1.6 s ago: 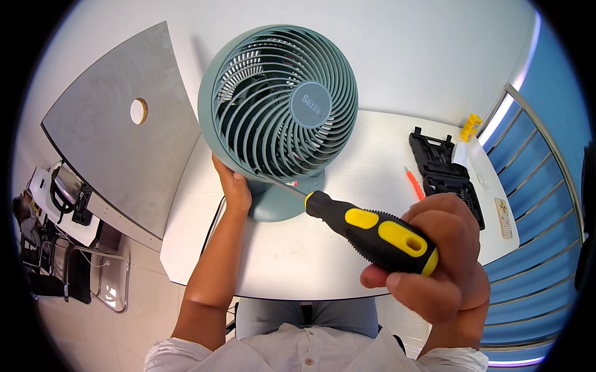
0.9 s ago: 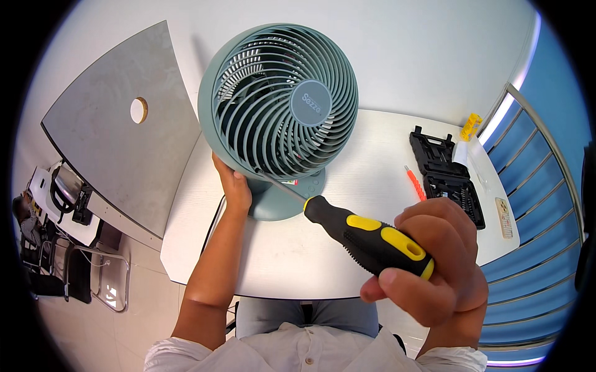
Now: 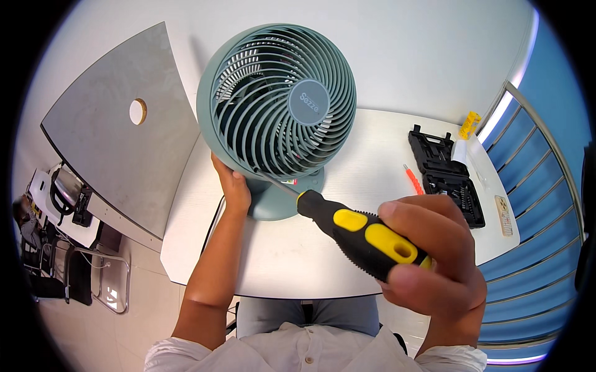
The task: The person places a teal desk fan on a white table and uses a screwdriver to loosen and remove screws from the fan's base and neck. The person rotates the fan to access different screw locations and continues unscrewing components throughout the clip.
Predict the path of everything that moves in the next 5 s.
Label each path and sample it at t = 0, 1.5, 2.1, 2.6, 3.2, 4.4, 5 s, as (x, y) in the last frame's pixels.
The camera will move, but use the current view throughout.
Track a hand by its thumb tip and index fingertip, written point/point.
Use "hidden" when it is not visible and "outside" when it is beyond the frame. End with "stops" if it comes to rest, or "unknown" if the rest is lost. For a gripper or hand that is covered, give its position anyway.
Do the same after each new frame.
black and yellow screwdriver: (339, 221) (326, 238) (329, 236) (334, 236) (330, 249) (408, 244) (405, 221)
small screw: (256, 170) (254, 168) (252, 171) (247, 174) (254, 172) (309, 239) (226, 212)
right hand: (362, 261)/(372, 269) (329, 282)/(349, 276) (332, 302)/(363, 305) (336, 283)/(373, 261) (339, 297)/(366, 301) (470, 257)/(475, 237) (448, 227)/(446, 222)

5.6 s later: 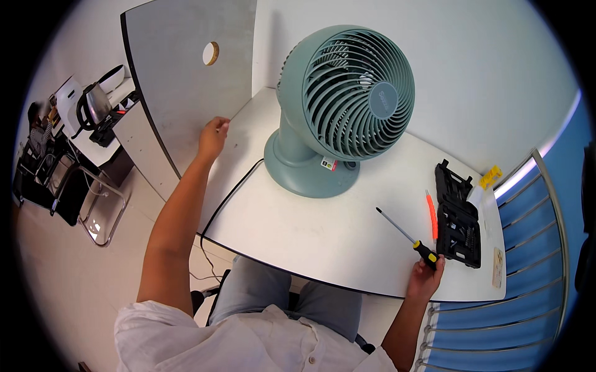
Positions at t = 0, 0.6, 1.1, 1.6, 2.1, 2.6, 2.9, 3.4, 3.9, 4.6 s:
teal desk fan: (337, 110) (341, 110) (343, 110) (345, 110) (344, 110) (343, 109) (343, 109) (346, 110) stops
black and yellow screwdriver: (410, 240) (396, 229) (359, 215) stops
left hand: (229, 124)/(230, 121) (311, 147)/(279, 115) (315, 159)/(281, 119) (310, 159)/(281, 120) (303, 153)/(282, 121) unknown
right hand: (442, 260)/(441, 256) (420, 247)/(424, 239) (379, 170)/(405, 133) (366, 151)/(368, 152) (367, 150)/(370, 151) (340, 144)/(344, 140) (331, 130)/(336, 131) (343, 130)/(346, 135) (363, 133)/(367, 139) (337, 138)/(384, 100)

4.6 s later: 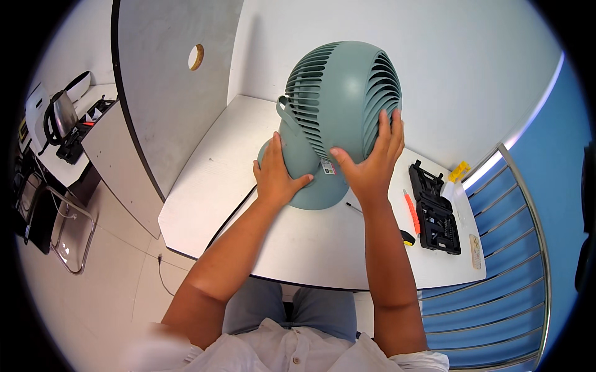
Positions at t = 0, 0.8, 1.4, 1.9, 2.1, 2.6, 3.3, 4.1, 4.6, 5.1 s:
right hand: (334, 149)/(382, 114) (368, 115)/(399, 92) (381, 119)/(402, 92) (387, 132)/(405, 96) (387, 135)/(403, 99) (390, 134)/(398, 109) (384, 132)/(385, 118) (400, 103)/(406, 94) (401, 116)/(401, 102) (397, 201)/(402, 184)

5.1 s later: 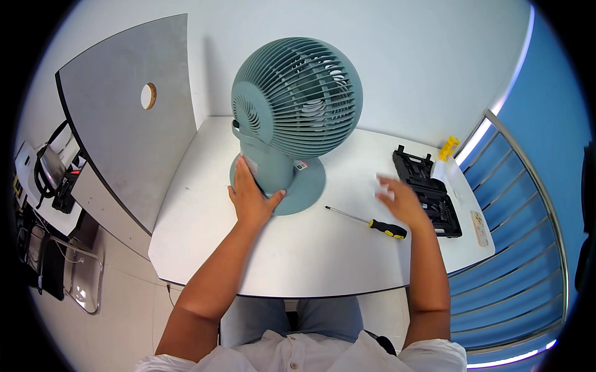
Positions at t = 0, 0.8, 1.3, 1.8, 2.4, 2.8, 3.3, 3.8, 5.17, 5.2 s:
teal desk fan: (289, 120) (286, 120) (321, 121) (295, 124) (291, 132) (294, 132) (296, 120) (297, 122) (299, 116) (299, 116)
black and yellow screwdriver: (366, 222) (404, 227) (482, 165) (459, 133) (437, 123) (418, 137) (353, 132) (359, 137) (354, 130) (353, 130)
right hand: (378, 195)/(381, 176) (420, 225)/(427, 216) (458, 203)/(485, 189) (396, 179)/(434, 160) (404, 184)/(456, 157) (398, 175)/(423, 166) (342, 180)/(348, 171) (351, 184)/(358, 179) (314, 197)/(341, 184) (312, 197)/(341, 184)

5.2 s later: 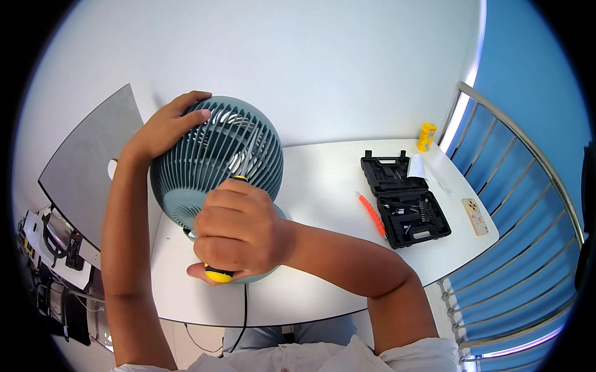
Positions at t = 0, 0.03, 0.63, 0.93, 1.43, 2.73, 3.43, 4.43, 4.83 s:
black and yellow screwdriver: (237, 186) (237, 185) (238, 185) (234, 187) (232, 187) (235, 190) (230, 191) (226, 200) (217, 200)
right hand: (196, 262)/(209, 251) (197, 261)/(209, 251) (209, 281)/(196, 256) (213, 292)/(193, 260) (208, 302)/(201, 262) (213, 305)/(209, 265) (212, 304)/(192, 270) (188, 291)/(184, 269) (184, 308)/(174, 269)

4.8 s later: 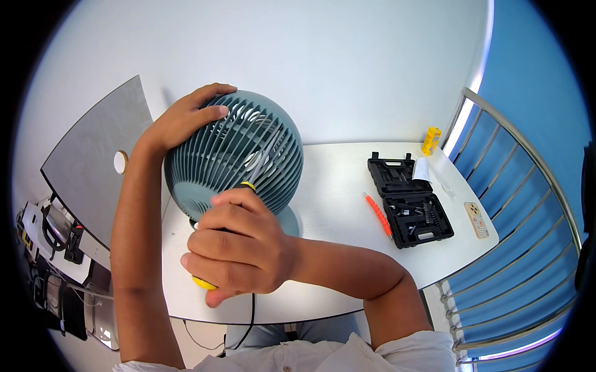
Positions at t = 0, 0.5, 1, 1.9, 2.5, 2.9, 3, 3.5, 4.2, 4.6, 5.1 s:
right hand: (205, 306)/(196, 264) (212, 308)/(196, 263) (214, 312)/(201, 263) (215, 309)/(200, 262) (218, 308)/(200, 261) (209, 312)/(196, 259) stops

